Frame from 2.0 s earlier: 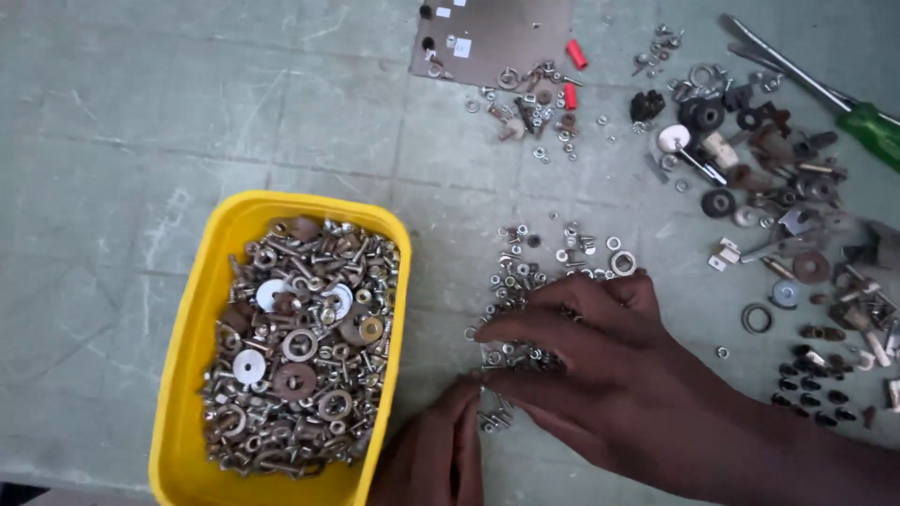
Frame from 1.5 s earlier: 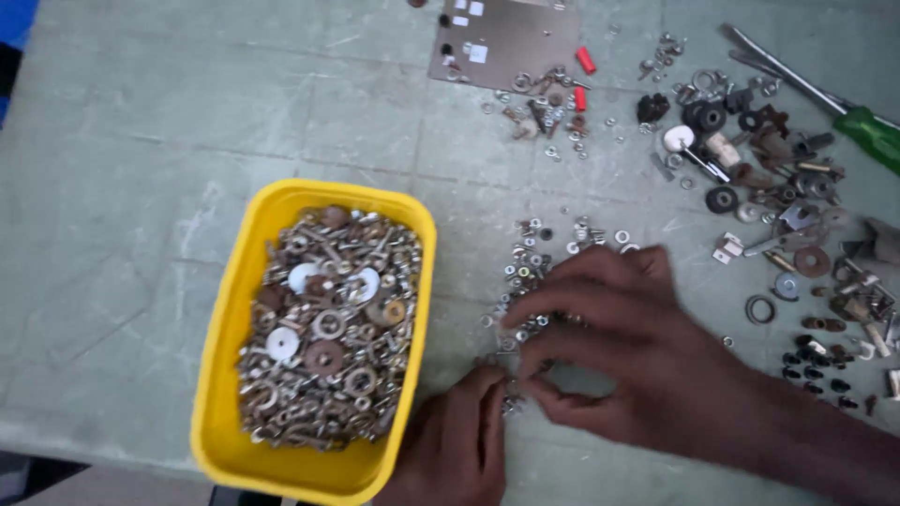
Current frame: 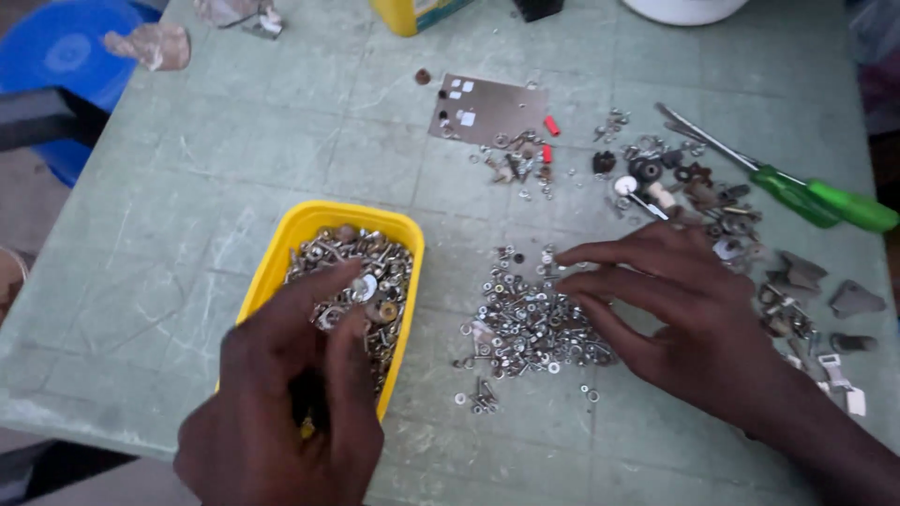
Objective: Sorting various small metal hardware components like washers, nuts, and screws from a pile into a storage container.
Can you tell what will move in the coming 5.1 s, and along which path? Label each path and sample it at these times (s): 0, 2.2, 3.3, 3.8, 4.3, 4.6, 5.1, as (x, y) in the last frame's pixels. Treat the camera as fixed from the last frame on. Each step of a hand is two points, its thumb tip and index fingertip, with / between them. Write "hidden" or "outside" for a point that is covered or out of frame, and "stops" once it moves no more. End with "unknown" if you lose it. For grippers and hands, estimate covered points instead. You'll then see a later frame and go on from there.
left hand: (393, 349)/(390, 308) (508, 383)/(516, 392) (520, 411)/(551, 425) (537, 418)/(553, 416) (532, 423)/(565, 403) (536, 411)/(567, 396) (547, 435)/(561, 412)
right hand: (570, 297)/(560, 286) (478, 300)/(495, 296) (436, 245)/(426, 214) (395, 157)/(397, 133) (503, 292)/(499, 283) (508, 301)/(509, 292) (445, 323)/(437, 295)

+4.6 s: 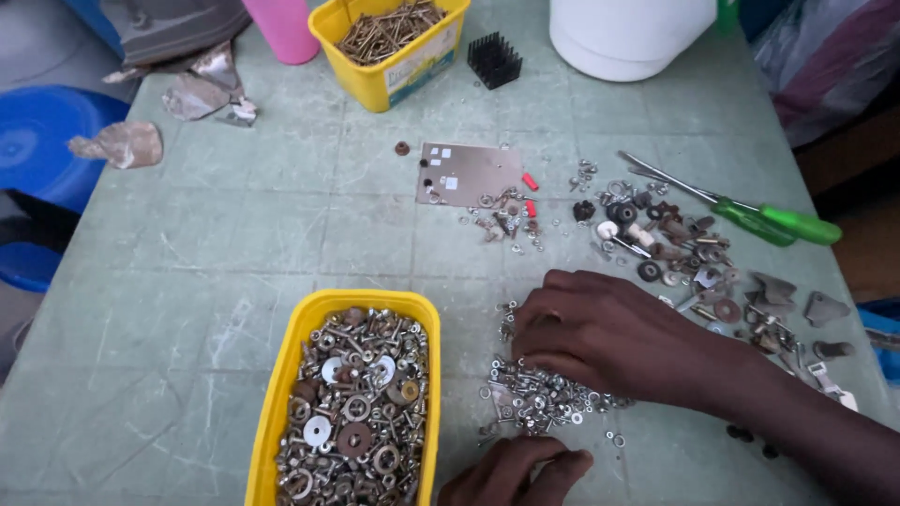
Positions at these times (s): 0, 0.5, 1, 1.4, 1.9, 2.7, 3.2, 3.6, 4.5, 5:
left hand: (561, 472)/(590, 452) (578, 497)/(588, 470) (572, 485)/(587, 459) (555, 457)/(557, 450) (540, 475)/(541, 480) (554, 486)/(586, 479) (582, 429)/(569, 394) (570, 432)/(564, 391) (559, 432)/(559, 394) (557, 436)/(557, 397)
right hand: (519, 366)/(517, 355) (478, 414)/(469, 389) (535, 347)/(519, 338) (565, 452)/(543, 432) outside/(540, 497) (544, 356)/(525, 340) (559, 356)/(545, 339) (553, 353)/(547, 346) (545, 351)/(550, 339) (544, 358)/(536, 345)

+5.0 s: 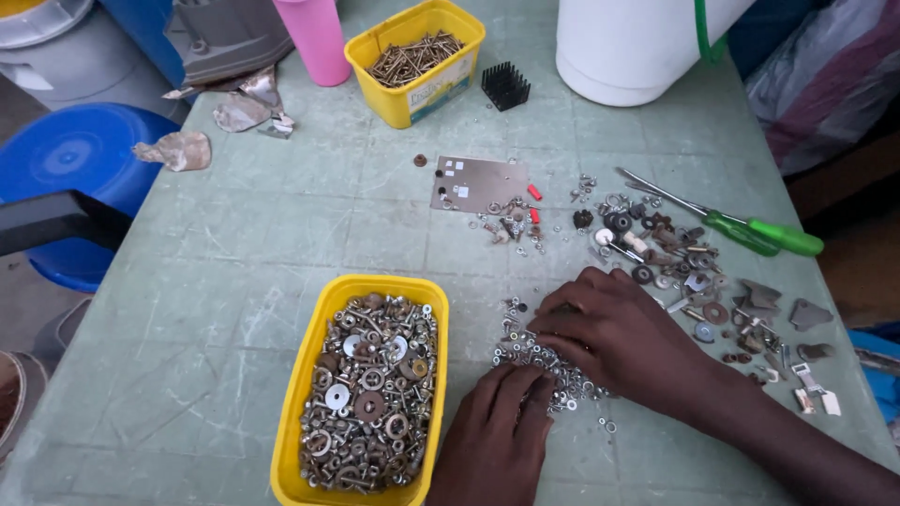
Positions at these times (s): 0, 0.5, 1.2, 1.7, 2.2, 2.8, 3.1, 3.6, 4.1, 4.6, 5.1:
large steel ring washer: hidden hidden hidden hidden hidden (600, 331) (601, 320) (500, 378) (465, 339) (435, 306) (435, 306)
left hand: (548, 415)/(549, 377) (548, 416)/(547, 376) (543, 424)/(543, 381) (542, 419)/(544, 382) (548, 415)/(552, 371) (554, 403)/(557, 365) (550, 406)/(555, 365) (546, 405)/(548, 352) (542, 413)/(553, 370) (554, 393)/(565, 353) (558, 395)/(566, 358)
right hand: (537, 341)/(531, 330) (546, 337)/(549, 332) (445, 301)/(429, 285) (466, 316)/(428, 288) (591, 333)/(567, 311) (606, 334)/(604, 325) (608, 322)/(600, 296) (505, 388)/(489, 372) (557, 344)/(535, 313) (601, 379)/(571, 330) (612, 343)/(579, 337)

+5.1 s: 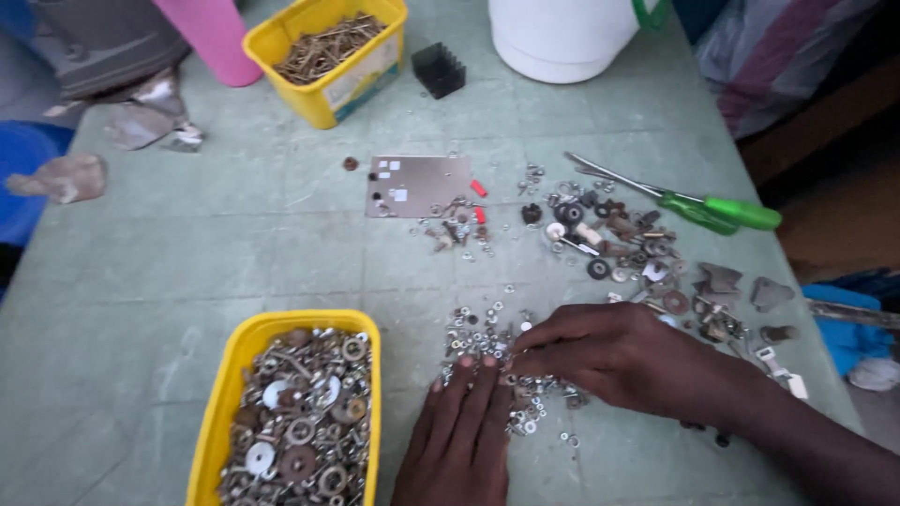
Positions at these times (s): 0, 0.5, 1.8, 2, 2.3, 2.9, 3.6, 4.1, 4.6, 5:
small screw with washer: hidden hidden hidden hidden (498, 410) (491, 426) (494, 429) (494, 432) stops
left hand: (499, 429)/(508, 383) (491, 422)/(508, 403) (468, 433)/(499, 425) (474, 432)/(500, 423) (495, 424)/(491, 406) (491, 431)/(480, 425) (491, 433)/(485, 419) (498, 428)/(492, 417) (488, 434)/(486, 421) (488, 444)/(484, 429)
right hand: (548, 371)/(513, 367) (557, 349)/(518, 352) (537, 366)/(517, 344) (533, 370)/(515, 346) (513, 409)/(504, 403) (500, 428)/(482, 407) (499, 432)/(482, 403) (497, 426)/(481, 395) (497, 440)/(483, 412) (501, 448)/(484, 414)

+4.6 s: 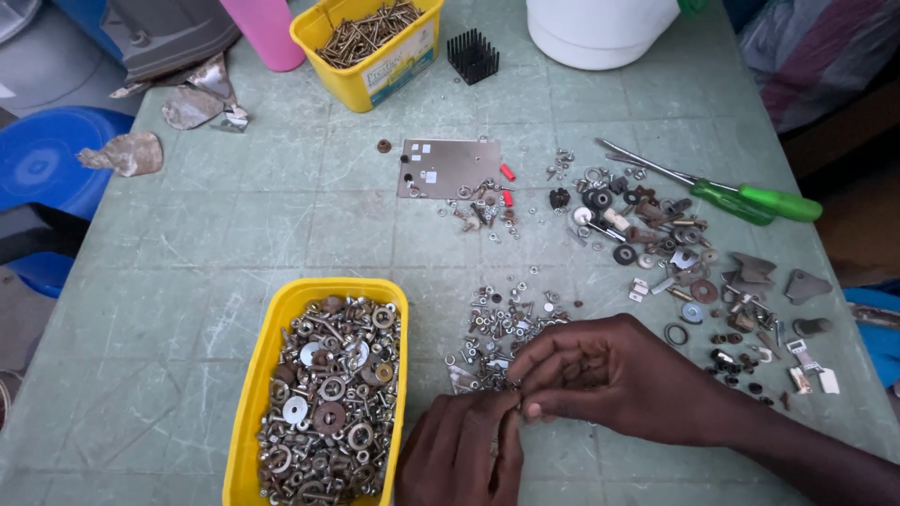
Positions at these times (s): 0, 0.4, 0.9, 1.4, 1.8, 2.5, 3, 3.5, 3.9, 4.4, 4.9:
left hand: (515, 406)/(513, 394) (515, 415)/(511, 401) (513, 434)/(511, 415) (508, 445)/(493, 428) (507, 436)/(502, 430) (515, 400)/(511, 398) (517, 405)/(522, 379) (506, 426)/(518, 405) (516, 418)/(522, 409) (513, 425)/(535, 421) (505, 421)/(511, 422)
right hand: (523, 414)/(510, 388) (526, 422)/(510, 390) (534, 412)/(523, 398) (449, 373)/(408, 347) (527, 438)/(479, 408) (523, 402)/(515, 385) (541, 328)/(528, 314) (510, 333)/(482, 285) (508, 352)/(461, 321) (532, 430)/(511, 380) (527, 424)/(515, 397)

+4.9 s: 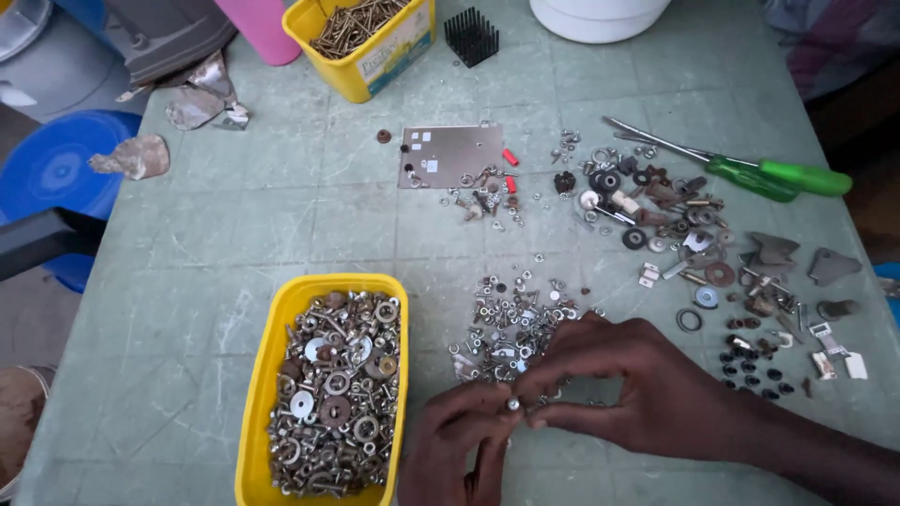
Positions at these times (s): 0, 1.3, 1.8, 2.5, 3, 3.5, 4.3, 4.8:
left hand: (506, 420)/(512, 420) (452, 423)/(479, 393) (452, 441)/(484, 382) (475, 435)/(507, 397) (528, 396)/(517, 375) (502, 406)/(520, 382) (509, 404)/(528, 380) (506, 406)/(529, 380)
right hand: (526, 424)/(513, 397) (511, 429)/(508, 410) (529, 392)/(522, 378) (538, 430)/(525, 411) (574, 394)/(550, 345) (573, 361)/(555, 340) (567, 368)/(556, 342) (571, 373)/(553, 363)

